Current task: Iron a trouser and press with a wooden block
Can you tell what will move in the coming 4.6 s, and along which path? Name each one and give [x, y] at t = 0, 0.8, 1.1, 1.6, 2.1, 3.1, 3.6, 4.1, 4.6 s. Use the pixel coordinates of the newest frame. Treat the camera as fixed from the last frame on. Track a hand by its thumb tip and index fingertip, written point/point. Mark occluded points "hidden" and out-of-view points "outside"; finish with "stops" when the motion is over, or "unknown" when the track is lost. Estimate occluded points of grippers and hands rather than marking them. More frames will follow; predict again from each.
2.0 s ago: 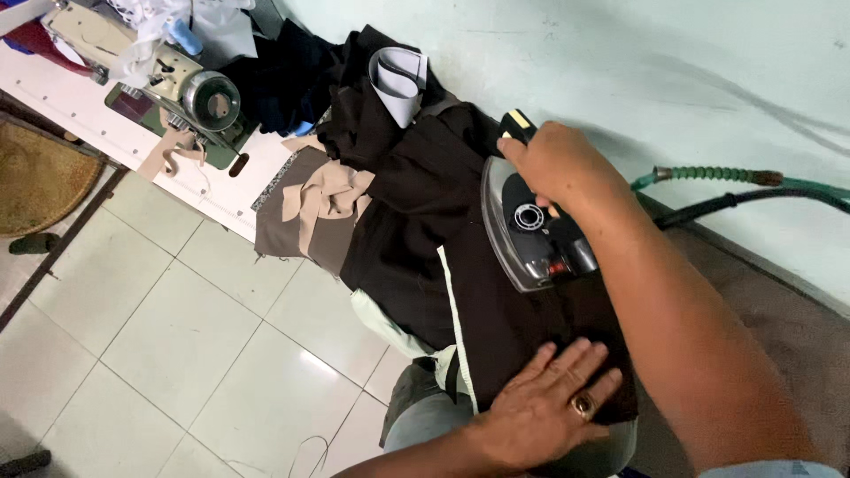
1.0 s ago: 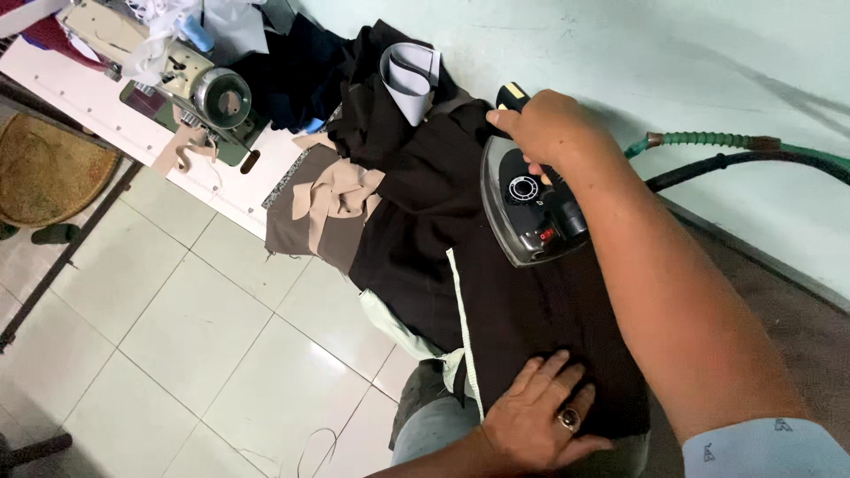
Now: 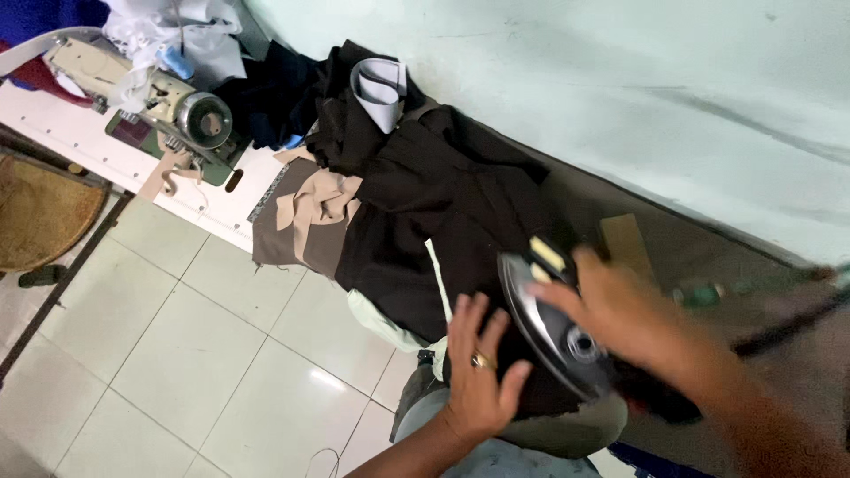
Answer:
steam iron with black handle: [578, 332] [774, 320] stops
wooden pressing block: [626, 247] [626, 247] [635, 252] [565, 271] [470, 170] [658, 342] [667, 362] stops
dark brown trousers: [465, 246] [465, 246] [465, 246] [465, 246] [465, 246] [485, 264] [488, 263] [498, 248] [463, 243]
left hand: [525, 365]/[505, 316] [523, 331]/[484, 282] [523, 327]/[483, 279] [497, 320]/[478, 280] [503, 326]/[480, 283] [455, 187]/[447, 182] [476, 160]/[457, 171] [506, 130]/[495, 132] [469, 359]/[442, 309]
right hand: [532, 287]/[565, 290] [786, 335]/[822, 350] [629, 291]/[656, 263] [549, 291]/[567, 240] [453, 168]/[464, 125] [640, 351]/[663, 319] [625, 346]/[618, 353] [632, 337]/[631, 340] [542, 316]/[560, 265]

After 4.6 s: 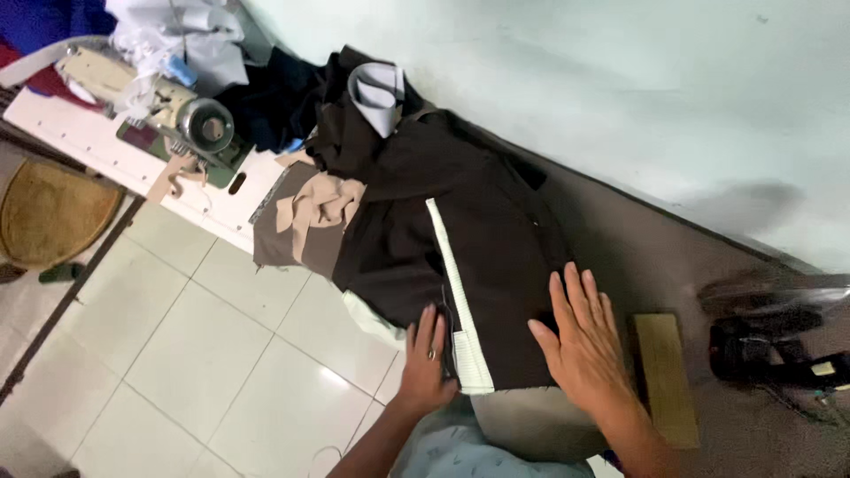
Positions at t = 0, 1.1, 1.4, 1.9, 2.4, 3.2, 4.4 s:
steam iron with black handle: [777, 339] [777, 339] [777, 339] [759, 317] [566, 265] [527, 271] [654, 392]
dark brown trousers: [462, 252] [475, 264] stops
left hand: [466, 369]/[439, 319] [496, 272]/[494, 230] [484, 209]/[472, 182] [546, 300]/[533, 245] [481, 251]/[452, 215] [489, 309]/[462, 269] [497, 209]/[482, 173]
right hand: [537, 329]/[556, 278] [490, 386]/[501, 327] [663, 417]/[703, 391] [755, 293]/[773, 325] [506, 207]/[560, 198] [456, 229]/[513, 250] [636, 328]/[663, 353]

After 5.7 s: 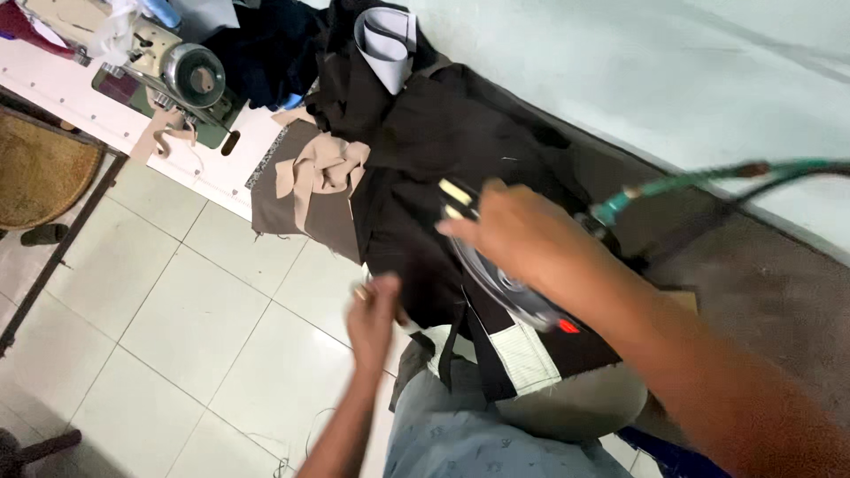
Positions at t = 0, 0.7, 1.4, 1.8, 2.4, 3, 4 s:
steam iron with black handle: [511, 270] [507, 304] [562, 375] [582, 404] [554, 308] [598, 376] [574, 398]
left hand: [398, 284]/[396, 307] [571, 477]/[570, 449] [454, 330]/[466, 359] [470, 346]/[475, 378] [527, 434]/[533, 396] [514, 436]/[521, 409] [448, 385]/[451, 392]
right hand: [441, 226]/[494, 220] [436, 246]/[490, 240] [534, 400]/[580, 365] [558, 442]/[597, 416] [506, 245]/[559, 251] [566, 328]/[612, 328] [560, 449]/[588, 413]

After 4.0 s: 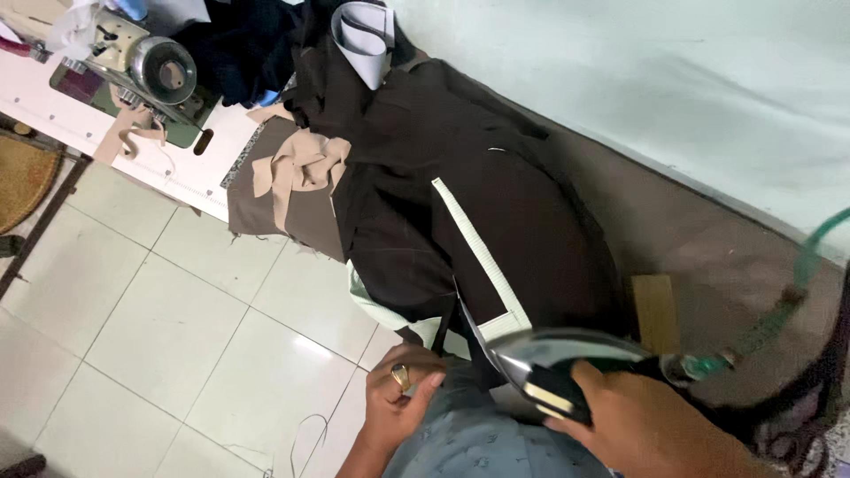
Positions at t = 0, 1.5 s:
steam iron with black handle: [564, 374] [768, 299]
wooden pressing block: [655, 316] [604, 305]
left hand: [439, 370]/[442, 378] [504, 378]/[500, 353]
right hand: [550, 428]/[575, 391] [585, 331]/[616, 281]

